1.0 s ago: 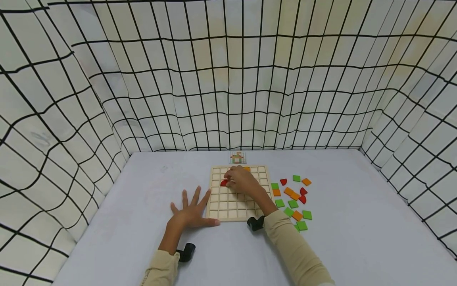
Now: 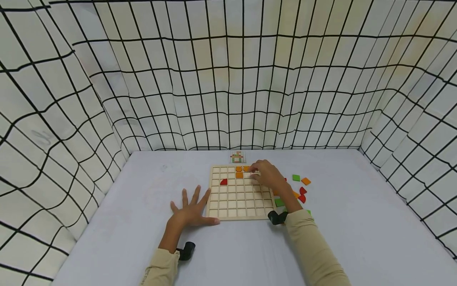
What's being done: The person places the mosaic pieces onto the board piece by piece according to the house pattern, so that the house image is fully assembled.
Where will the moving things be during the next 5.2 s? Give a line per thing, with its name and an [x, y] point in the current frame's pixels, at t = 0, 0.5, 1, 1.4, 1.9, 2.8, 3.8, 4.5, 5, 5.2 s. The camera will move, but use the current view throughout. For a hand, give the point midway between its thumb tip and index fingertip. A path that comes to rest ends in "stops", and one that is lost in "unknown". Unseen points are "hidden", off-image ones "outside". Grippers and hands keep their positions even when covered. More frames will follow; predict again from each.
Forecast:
green square tile: [275, 185] [275, 185] [275, 184] [274, 183] [276, 183] [266, 181] [241, 181] [232, 181] stops
right hand: [241, 175] [260, 177] [265, 182] [265, 183] [266, 184] [257, 180] [232, 181] [223, 182] stops

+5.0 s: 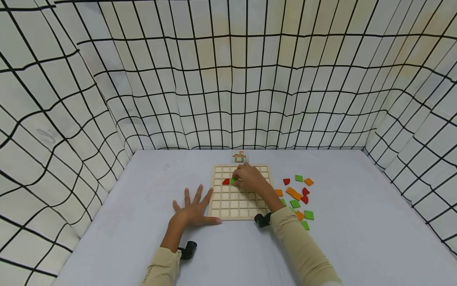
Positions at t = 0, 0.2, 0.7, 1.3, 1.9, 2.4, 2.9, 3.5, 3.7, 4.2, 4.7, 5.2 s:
right hand: [224, 182] [224, 182] [224, 181] [227, 179] [242, 178] [265, 177] [283, 177] [288, 179] [289, 180] [291, 181] [289, 182] [281, 180]

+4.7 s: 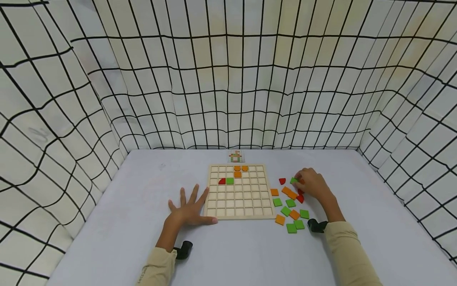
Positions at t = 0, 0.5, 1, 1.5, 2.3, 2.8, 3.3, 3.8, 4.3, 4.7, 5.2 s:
green square tile: [293, 181] [286, 178] [275, 181] [262, 181] [241, 181] stops
right hand: [285, 182] [277, 180] [266, 182] [252, 182] [231, 181] [229, 181] [229, 181] [229, 181] [229, 181] [232, 180] [242, 179]

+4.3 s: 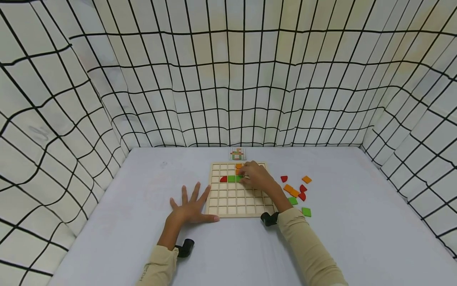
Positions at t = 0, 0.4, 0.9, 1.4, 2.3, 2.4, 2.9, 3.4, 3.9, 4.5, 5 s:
red quarter-circle tile: [284, 179] [284, 179] hidden hidden [284, 178] [284, 178] [283, 177] [283, 177] [281, 176] [269, 175] [253, 176]
right hand: [230, 179] [233, 178] [243, 177] [260, 176] [273, 179] [273, 179] [272, 178] [271, 179] [270, 179] [257, 177] [241, 178]

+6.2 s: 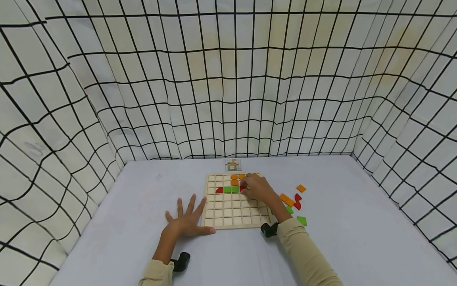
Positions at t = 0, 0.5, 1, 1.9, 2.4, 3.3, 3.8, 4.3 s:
red quarter-circle tile: [298, 197] [298, 197] [298, 197] [298, 197] [298, 197] [297, 196] [296, 195] [290, 191]
right hand: [232, 190] [232, 191] [237, 187] [275, 188] [286, 195] [287, 197] [287, 196] [280, 192]

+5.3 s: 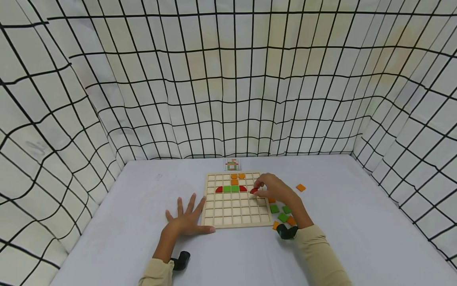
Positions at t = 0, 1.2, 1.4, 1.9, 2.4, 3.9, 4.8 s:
red quarter-circle tile: [254, 191] [214, 198] [212, 198] stops
right hand: [245, 192] [206, 198] [204, 198] [202, 197] [202, 197] [242, 189] [262, 198]

